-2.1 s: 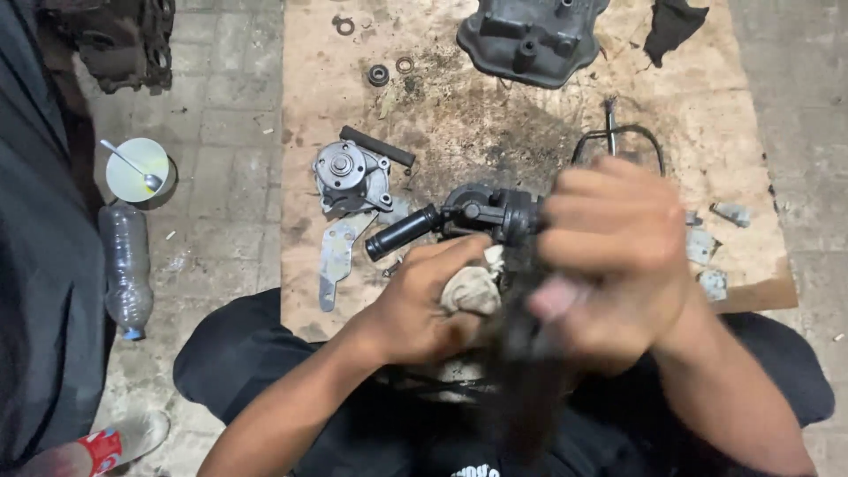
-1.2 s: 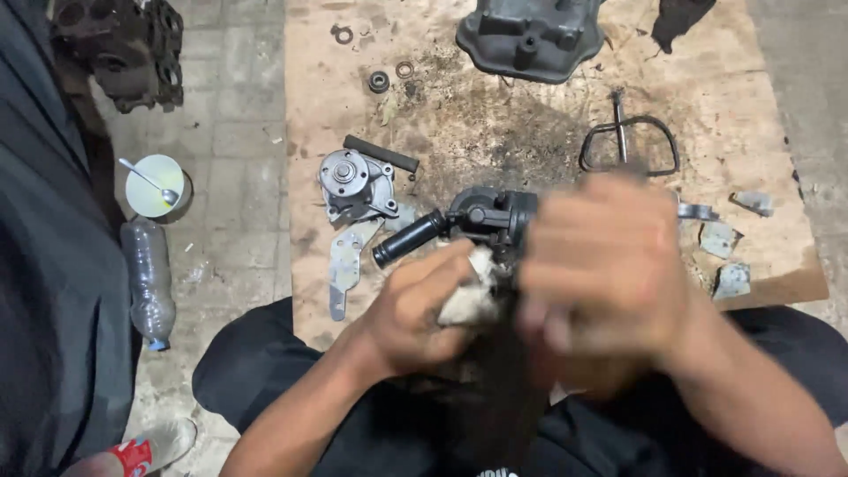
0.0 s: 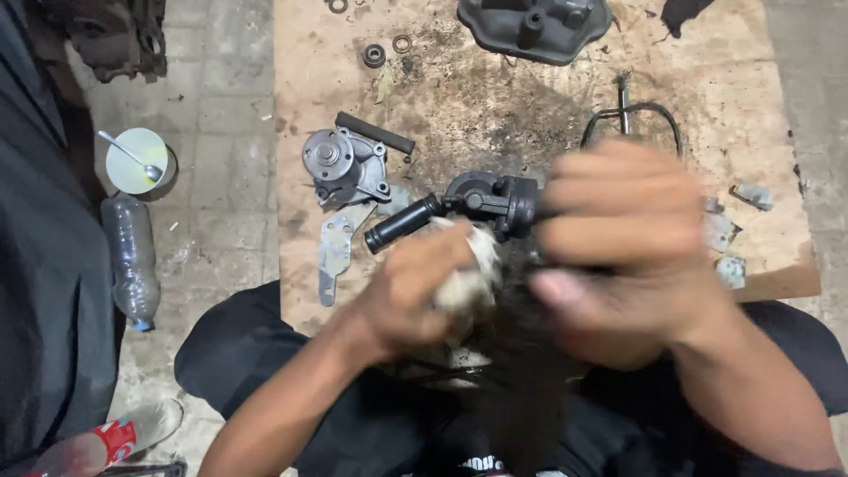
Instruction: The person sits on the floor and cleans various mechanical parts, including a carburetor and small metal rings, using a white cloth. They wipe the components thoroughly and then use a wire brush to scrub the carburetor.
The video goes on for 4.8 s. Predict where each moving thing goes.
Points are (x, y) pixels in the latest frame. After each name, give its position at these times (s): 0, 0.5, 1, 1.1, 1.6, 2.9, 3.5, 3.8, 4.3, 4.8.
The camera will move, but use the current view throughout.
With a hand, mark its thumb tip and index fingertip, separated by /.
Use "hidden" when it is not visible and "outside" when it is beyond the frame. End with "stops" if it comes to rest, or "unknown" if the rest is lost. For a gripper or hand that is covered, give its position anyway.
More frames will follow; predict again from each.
wire brush with wooden handle: (533, 364) (571, 203) (523, 340) (552, 194) (516, 351) (543, 230) (639, 124) (593, 262) (589, 254) (515, 253)
stained white cloth: (464, 285) (458, 303) (461, 291) (463, 311) (466, 277) (471, 307) (461, 287) (459, 284) (455, 282) (440, 284)
small dark metal part: hidden (488, 295) (494, 308) (496, 310) hidden (496, 290) (474, 232) (465, 217) (455, 202) (454, 232)
left hand: (473, 299)/(479, 273) (463, 318)/(462, 288) (476, 305)/(490, 269) (474, 314)/(488, 274) (449, 294)/(476, 250) (473, 322)/(484, 275) (476, 289)/(462, 263) (426, 245)/(446, 256) (438, 255)/(447, 242) (422, 248)/(450, 249)
right hand: (560, 248)/(598, 257) (589, 142)/(623, 162) (538, 228)/(577, 240) (579, 138)/(607, 169) (527, 238)/(571, 250) (571, 192)/(590, 202) (762, 45)/(656, 170) (807, 125)/(609, 147) (667, 131)/(560, 225) (535, 292)/(527, 251)

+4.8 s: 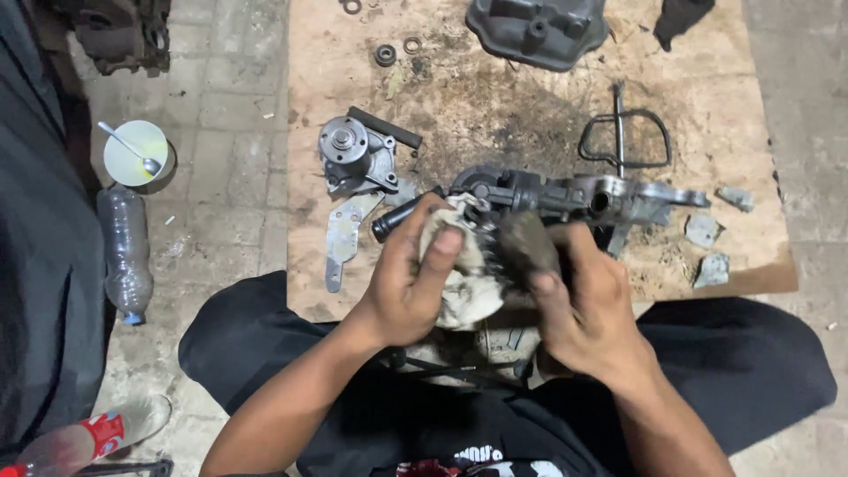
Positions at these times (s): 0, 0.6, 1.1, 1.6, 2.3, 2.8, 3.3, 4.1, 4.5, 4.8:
wire brush with wooden handle: (526, 249) (531, 251) (553, 253) (542, 255) (501, 296) (528, 277) (499, 286) (525, 256) (542, 252) (538, 276)
stained white cloth: (461, 269) (464, 280) (468, 277) (464, 277) (434, 300) (450, 299) (450, 294) (435, 266) (452, 262) (460, 258)
small dark metal part: (477, 220) (480, 224) (483, 228) hidden hidden (472, 268) hidden hidden hidden hidden
left hand: (449, 232)/(470, 238) (463, 241)/(485, 262) (456, 236)/(471, 255) (463, 247)/(467, 257) (441, 244)/(430, 290) (456, 243)/(444, 287) (445, 233)/(441, 272) (452, 286)/(433, 271) (484, 302)/(450, 276) (487, 296)/(454, 264)
right hand: (545, 285)/(536, 249) (497, 264)/(539, 232) (540, 279)/(548, 257) (502, 268)/(573, 229) (519, 278)/(524, 286) (526, 271)/(537, 259) (527, 273)/(525, 279) (514, 271)/(532, 244) (525, 277)/(536, 255) (511, 290)/(539, 261)

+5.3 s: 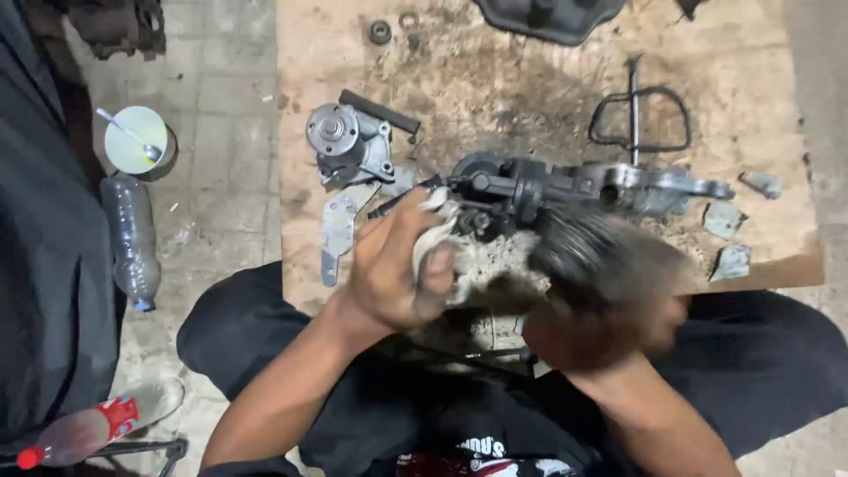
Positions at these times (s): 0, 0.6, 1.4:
wire brush with wooden handle: (603, 258) (520, 242) (544, 281)
stained white cloth: (440, 245) (442, 298) (440, 300)
small dark metal part: (472, 223) (454, 260) (455, 260)
left hand: (445, 262)/(438, 237) (421, 232)/(425, 282) (430, 250)/(428, 284)
right hand: (507, 260)/(554, 234) (499, 274)/(529, 228) (541, 254)/(542, 258)

